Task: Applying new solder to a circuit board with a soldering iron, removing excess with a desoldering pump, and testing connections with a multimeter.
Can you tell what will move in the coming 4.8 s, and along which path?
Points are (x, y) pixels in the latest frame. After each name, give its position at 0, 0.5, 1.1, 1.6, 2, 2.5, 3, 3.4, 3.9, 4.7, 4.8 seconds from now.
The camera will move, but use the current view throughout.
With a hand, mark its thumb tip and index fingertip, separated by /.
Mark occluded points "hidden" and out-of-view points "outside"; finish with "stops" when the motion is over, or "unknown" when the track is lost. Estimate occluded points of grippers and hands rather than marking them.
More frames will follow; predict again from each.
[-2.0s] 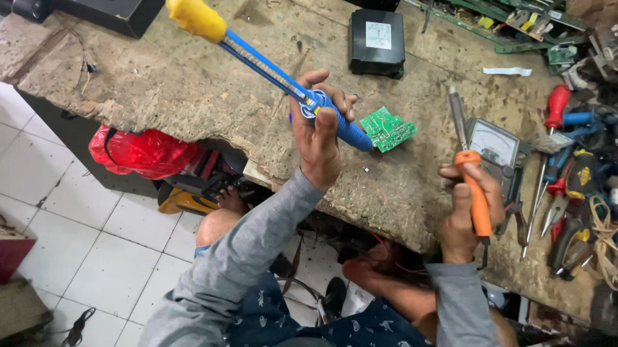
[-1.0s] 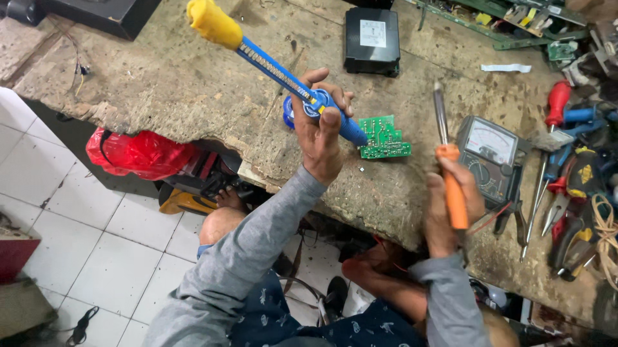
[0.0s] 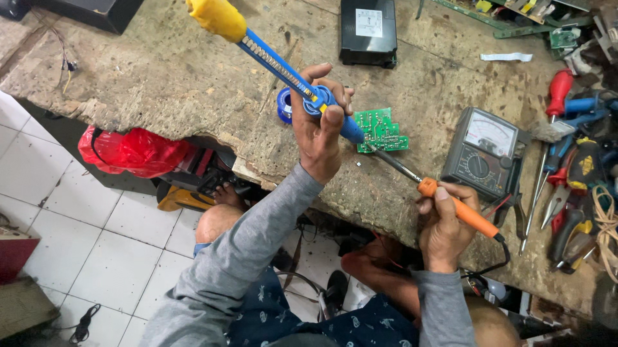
blue and yellow desoldering pump: (321, 102) (324, 102) (295, 104) (356, 218) (356, 251) (277, 92) (238, 80) stops
orange soldering iron: (430, 188) (430, 189) (450, 196) (587, 237) (441, 236) (508, 206) (457, 200) (454, 201) stops
left hand: (333, 107)/(328, 70) (336, 108)/(330, 70) (311, 118)/(299, 65) (368, 212)/(370, 202) (384, 254)/(396, 224) (309, 98)/(282, 81) (334, 106)/(325, 80) (362, 141)/(365, 106) (362, 144)/(373, 104) stops
right hand: (441, 191)/(445, 190) (440, 192)/(444, 191) (465, 203)/(466, 197) (607, 305)/(581, 244) (488, 279)/(473, 240) (547, 228)/(522, 208) (481, 214)/(473, 199) (477, 215)/(469, 200) (475, 215)/(467, 201) (474, 214)/(466, 196) (475, 215)/(466, 196)

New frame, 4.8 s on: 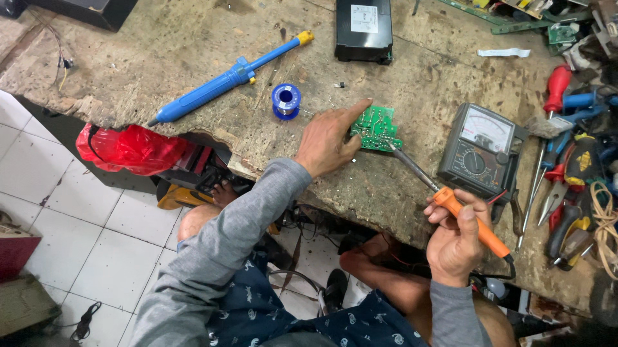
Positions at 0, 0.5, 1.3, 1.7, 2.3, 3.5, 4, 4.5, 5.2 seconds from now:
orange soldering iron: (444, 197) (443, 198) (436, 193) (423, 189) (416, 190) (440, 120) (443, 123) (441, 124) (437, 125)
small green circuit board: (375, 129) (374, 130) (377, 129) (377, 129) (377, 130) (387, 129) (390, 132) (388, 133) (385, 134)
right hand: (469, 210)/(461, 192) (468, 210)/(460, 191) (455, 205)/(452, 186) (439, 201)/(439, 182) (431, 203)/(431, 184) (402, 145)/(433, 118) (409, 149)/(443, 122) (405, 152)/(440, 124) (398, 151)/(435, 124)

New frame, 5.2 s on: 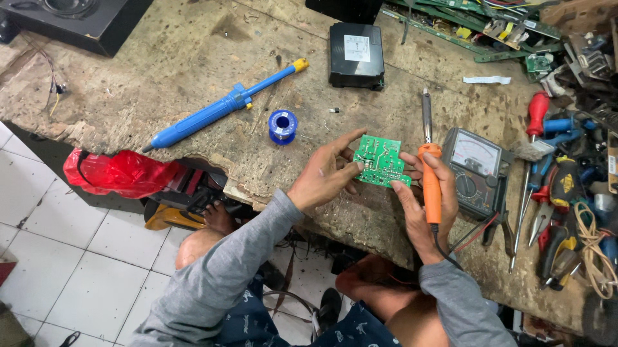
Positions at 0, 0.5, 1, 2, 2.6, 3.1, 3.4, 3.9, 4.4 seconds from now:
blue and yellow desoldering pump: (229, 103) (229, 103) (229, 103) (229, 103) (229, 103) (229, 103) (229, 103) (227, 104) (322, 231)
orange soldering iron: (430, 153) (421, 152) (426, 154) (429, 188) (427, 187) (436, 186) (436, 187) (454, 186) (512, 196)
small green circuit board: (380, 162) (376, 161) (365, 160) (363, 158) (363, 158) (363, 161) (363, 163) stops
left hand: (363, 165)/(366, 131) (353, 161)/(360, 131) (345, 157)/(353, 130) (342, 152)/(350, 128) (342, 154)/(351, 129) (340, 158)/(353, 128) (340, 159)/(354, 131) (241, 111)/(225, 89) (325, 230)/(332, 212)
right hand: (393, 178)/(427, 152) (388, 178)/(415, 152) (405, 179)/(419, 159) (452, 195)/(442, 182) (448, 193)/(438, 180) (457, 193)/(448, 186) (458, 195)/(449, 186) (477, 199)/(469, 183) (548, 260)/(522, 209)

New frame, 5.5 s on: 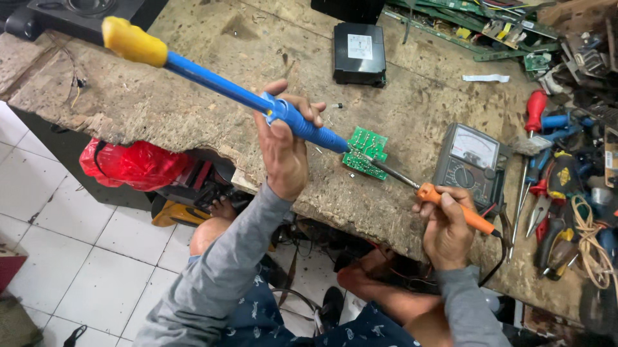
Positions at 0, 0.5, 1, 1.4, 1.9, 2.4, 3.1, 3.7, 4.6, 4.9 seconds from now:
blue and yellow desoldering pump: (281, 113) (298, 115) (304, 114) (313, 116) (229, 98) (224, 85) stops
orange soldering iron: (428, 193) (421, 192) (421, 192) (420, 191) (440, 191) (428, 169) (404, 142) (411, 141) stops
left hand: (271, 123)/(281, 83) (298, 126)/(300, 87) (303, 126)/(304, 87) (318, 128)/(312, 88) (239, 110)/(220, 60) (246, 82)/(227, 59) (350, 149)/(358, 133) (353, 153)/(359, 136) (360, 155)/(354, 144) (359, 154)/(354, 144)
right hand: (446, 199)/(442, 190) (438, 198)/(433, 187) (436, 199)/(432, 187) (435, 198)/(430, 187) (461, 202)/(455, 188) (415, 191)/(425, 176) (379, 171)/(393, 147) (386, 169)/(401, 146) stops

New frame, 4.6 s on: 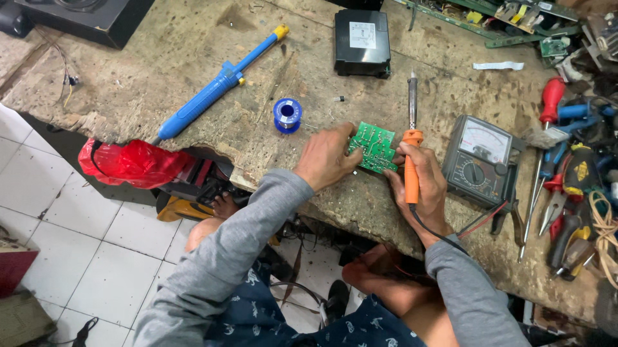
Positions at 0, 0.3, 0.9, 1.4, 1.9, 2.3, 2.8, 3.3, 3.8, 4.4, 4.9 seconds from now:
left hand: (361, 152)/(355, 140) (361, 151)/(355, 140) (352, 140)/(360, 139) (351, 139)/(363, 136) (354, 142)/(364, 136) (359, 146)/(363, 137) (365, 146)/(359, 137) (367, 145)/(354, 138) (363, 148)/(358, 138) stops

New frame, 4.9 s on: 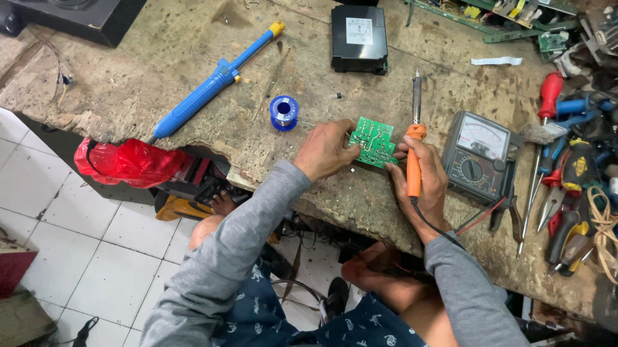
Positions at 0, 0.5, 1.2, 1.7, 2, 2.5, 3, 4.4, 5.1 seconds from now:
orange soldering iron: (415, 133) (416, 133) (415, 132) (552, 146) hidden hidden hidden hidden hidden
left hand: (360, 147)/(358, 135) (359, 145)/(362, 136) (357, 144)/(360, 137) (356, 142)/(352, 135) (351, 136)/(353, 134) (347, 140)/(352, 131) (351, 155)/(358, 107) stops
right hand: (388, 160)/(405, 139) (388, 161)/(406, 138) (388, 161)/(405, 138) (548, 165)/(569, 145) unknown

